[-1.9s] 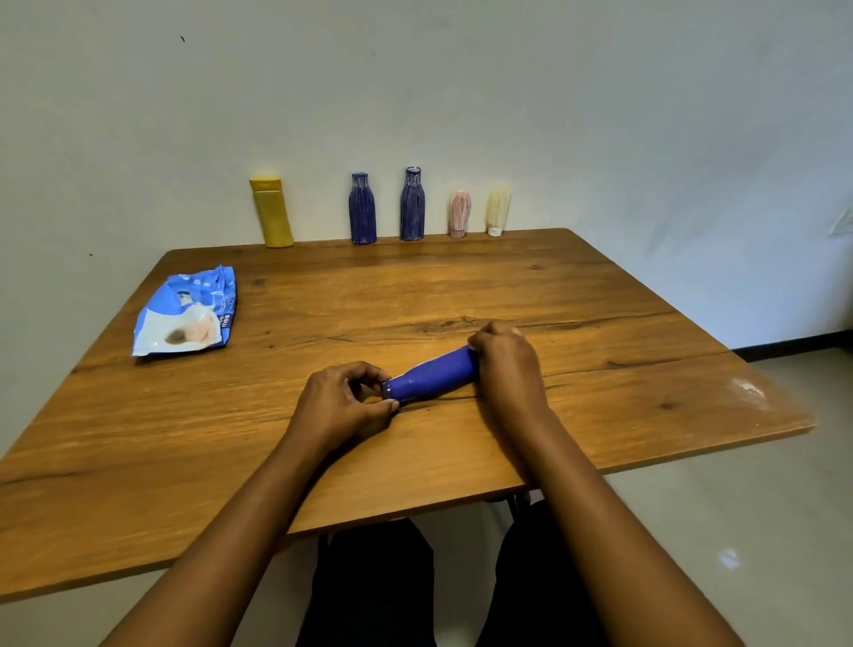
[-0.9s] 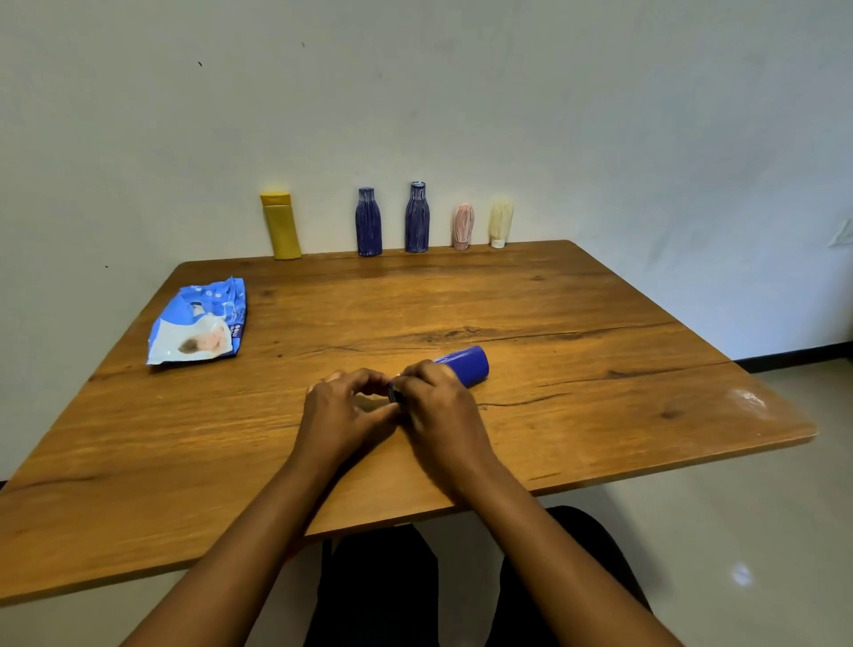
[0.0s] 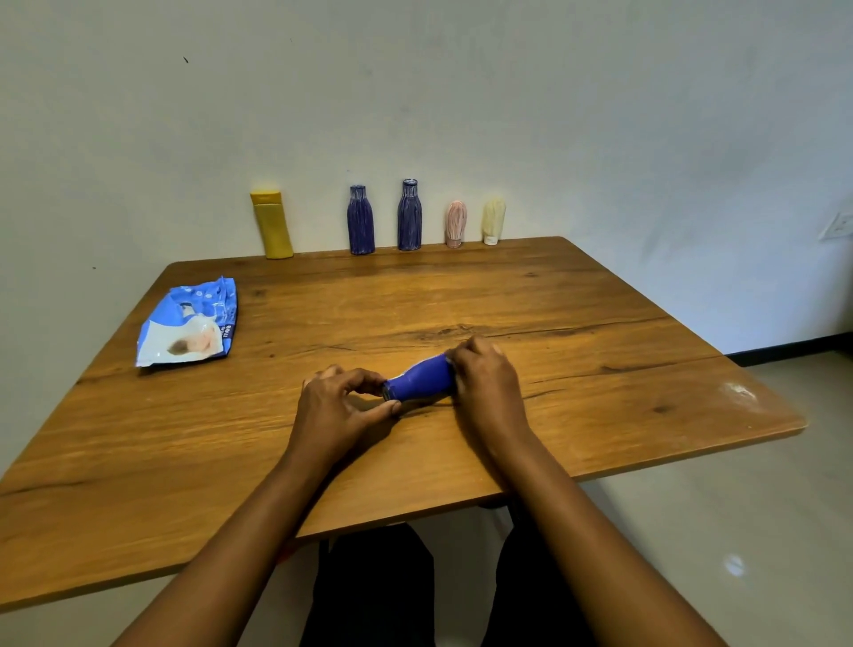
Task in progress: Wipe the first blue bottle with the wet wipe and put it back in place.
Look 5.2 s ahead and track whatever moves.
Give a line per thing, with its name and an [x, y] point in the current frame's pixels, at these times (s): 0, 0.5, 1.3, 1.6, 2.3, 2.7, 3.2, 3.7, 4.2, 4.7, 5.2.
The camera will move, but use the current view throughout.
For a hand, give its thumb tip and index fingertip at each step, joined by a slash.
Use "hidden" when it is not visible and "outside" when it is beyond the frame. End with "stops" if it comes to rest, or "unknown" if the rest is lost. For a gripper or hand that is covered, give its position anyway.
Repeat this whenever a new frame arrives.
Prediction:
blue bottle: [426, 378] [427, 378] [427, 374] [422, 377] [424, 368] [426, 369] [422, 370] [435, 368] [429, 372] [423, 371] [406, 371]
white wet wipe: hidden hidden hidden hidden [503, 361] [479, 368] [425, 369] [402, 381] [456, 355] [431, 361] hidden
left hand: [396, 406]/[385, 379] [395, 406]/[385, 378] [392, 404]/[383, 380] [393, 406]/[383, 384] [387, 404]/[380, 374] [389, 406]/[388, 374] [391, 406]/[389, 370] [393, 408]/[389, 376] [393, 411]/[391, 375] [390, 408]/[386, 374] [375, 386]/[367, 375]
right hand: [451, 371]/[444, 355] [427, 394]/[418, 371] [459, 371]/[453, 359] [432, 382]/[427, 369] [515, 348]/[507, 326] [477, 372]/[477, 346] [424, 370]/[418, 352] [406, 386]/[398, 370] [460, 352]/[449, 334] [437, 369]/[424, 347] [415, 353]/[406, 337]

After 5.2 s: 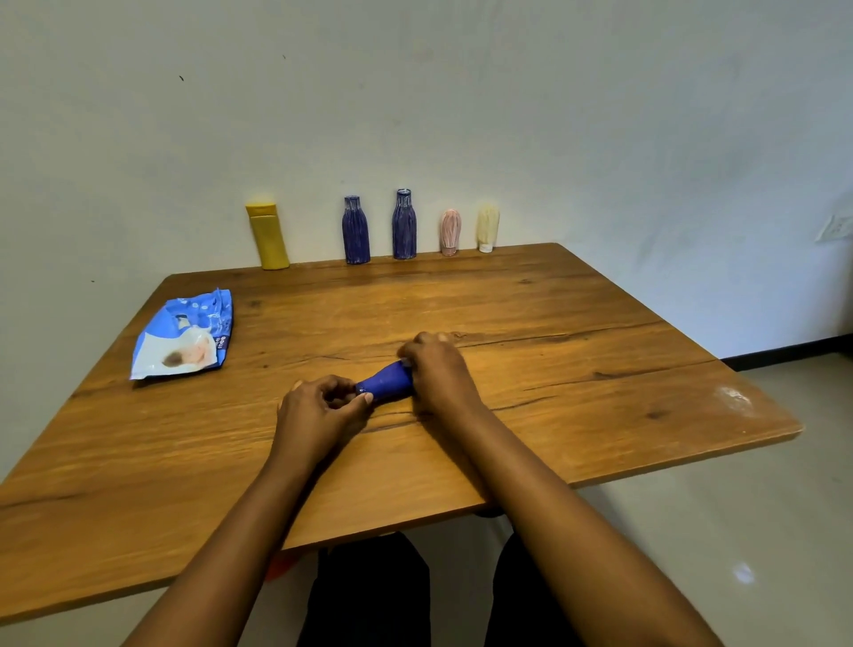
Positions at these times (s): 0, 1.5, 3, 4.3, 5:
blue bottle: [397, 380] [413, 373] [422, 376] stops
white wet wipe: hidden [432, 361] [387, 386] [446, 366] [454, 361]
left hand: [367, 395]/[359, 384] [378, 405]/[370, 365] [389, 404]/[376, 382] [385, 403]/[372, 373] [386, 404]/[377, 372]
right hand: [407, 362]/[398, 346] [437, 368]/[426, 346] [390, 418]/[383, 384] [449, 370]/[437, 354] [457, 363]/[447, 351]

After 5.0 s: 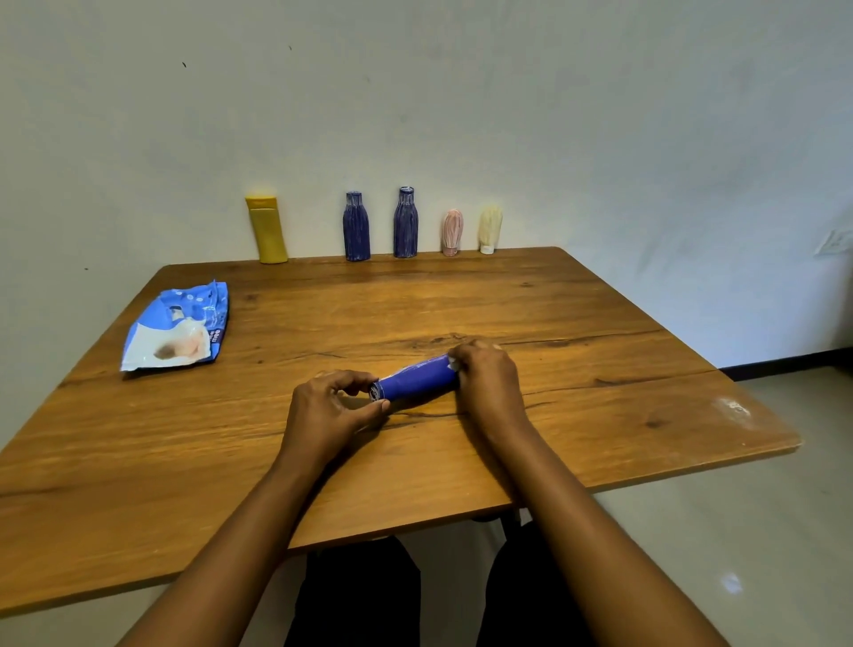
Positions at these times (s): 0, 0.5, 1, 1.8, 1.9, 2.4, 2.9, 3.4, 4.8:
white wet wipe: [453, 363] [429, 368] [403, 373] [434, 370] [469, 357] [446, 364] hidden hidden [423, 362]
right hand: [457, 365]/[447, 353] [395, 404]/[385, 376] [407, 381]/[400, 357] [442, 372]/[429, 353] [474, 357]/[463, 339] [447, 364]/[437, 344] [388, 402]/[377, 371] [447, 381]/[439, 354] [421, 382]/[413, 369]

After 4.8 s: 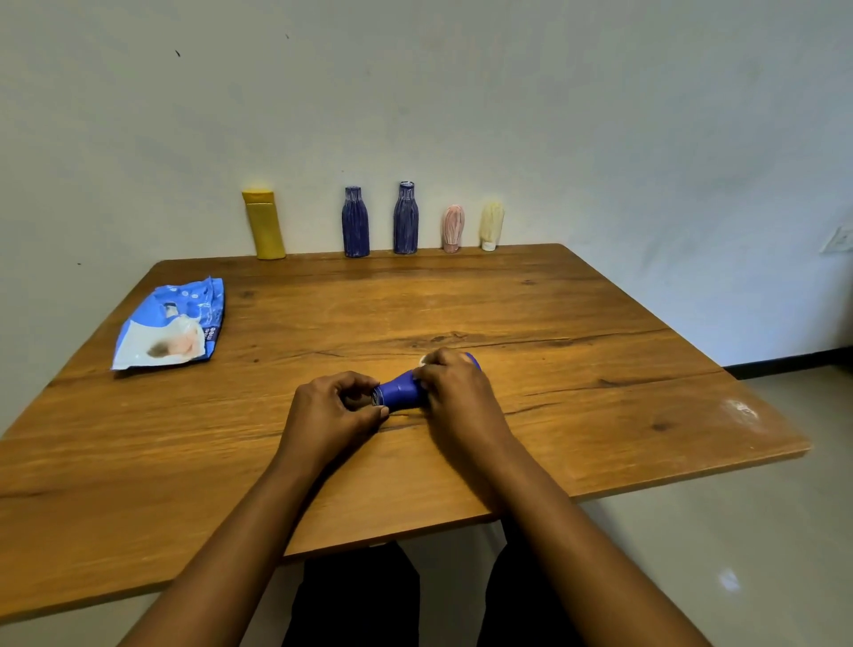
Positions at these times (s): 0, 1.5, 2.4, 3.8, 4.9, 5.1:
blue bottle: [420, 384] [416, 376] [419, 375] [421, 370] [414, 370] [419, 364]
white wet wipe: [424, 362] [434, 359] hidden [474, 339] [487, 335] [499, 336]
left hand: [384, 410]/[377, 380] [387, 410]/[384, 371] [386, 416]/[383, 377] [390, 408]/[389, 385] [378, 398]/[369, 365] [399, 357]/[386, 332]
right hand: [421, 382]/[413, 369] [433, 366]/[427, 342] [442, 364]/[430, 342] [482, 339]/[471, 320] [495, 339]/[483, 319] [505, 330]/[496, 308]

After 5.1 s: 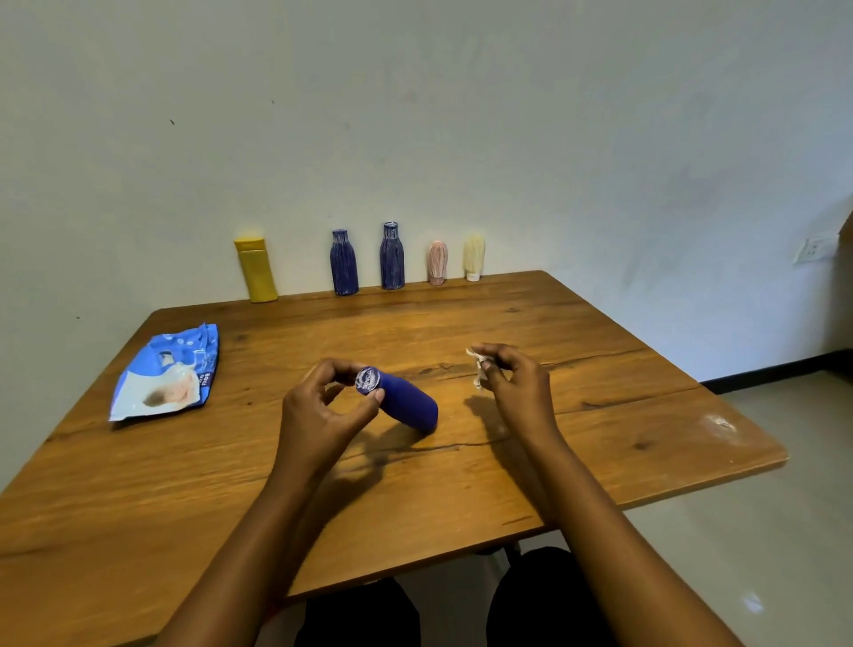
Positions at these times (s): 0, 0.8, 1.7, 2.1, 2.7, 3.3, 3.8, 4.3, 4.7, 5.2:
blue bottle: [401, 400] [423, 398] [425, 397] [423, 399] [420, 398] [420, 395] [415, 393] [419, 397] [414, 402] [370, 411]
white wet wipe: [478, 367] [422, 349] [467, 355] [442, 360] [431, 343] [449, 355] [450, 346] [440, 357] [404, 350] [445, 383]
left hand: [382, 394]/[368, 372] [428, 374]/[420, 348] [430, 377]/[421, 352] [427, 380]/[416, 356] [429, 377]/[414, 354] [425, 373]/[413, 349] [417, 370]/[405, 349] [422, 379]/[411, 355] [414, 376]/[405, 347] [326, 412]/[324, 386]
right hand: [484, 361]/[474, 341] [435, 351]/[412, 336] [477, 351]/[450, 342] [446, 352]/[422, 337] [433, 328]/[423, 308] [457, 347]/[438, 339] [471, 360]/[446, 346] [447, 360]/[430, 345] [420, 362]/[406, 341] [453, 394]/[445, 376]

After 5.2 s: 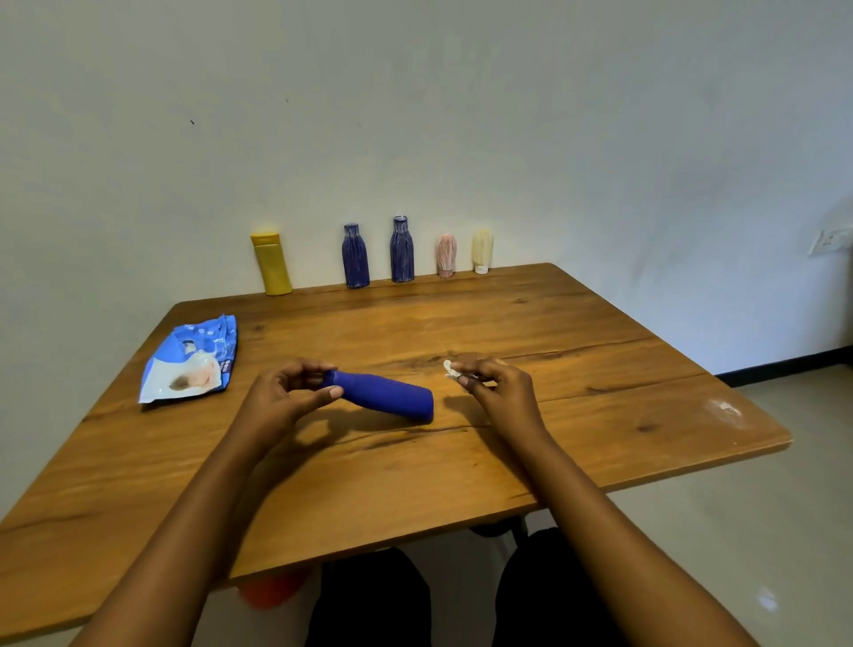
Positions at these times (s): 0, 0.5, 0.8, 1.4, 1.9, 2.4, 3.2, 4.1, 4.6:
blue bottle: [381, 395] [392, 409] [414, 408] [409, 360] [411, 361] [407, 360] [391, 354] stops
white wet wipe: [453, 370] [469, 378] [467, 380] [415, 327] [421, 318] [413, 322] [424, 383] [419, 345] [417, 330]
left hand: [340, 396]/[338, 371] [387, 411]/[378, 361] [436, 422]/[428, 389] [430, 366]/[420, 325] [433, 371]/[419, 328] [423, 370]/[414, 326] [412, 356]/[396, 315] stops
right hand: [461, 380]/[453, 363] [473, 378]/[468, 365] [473, 381]/[467, 371] [435, 338]/[416, 321] [435, 323]/[416, 307] [427, 327]/[406, 312] [437, 379]/[412, 370] [425, 353]/[413, 336] [421, 334]/[415, 321]

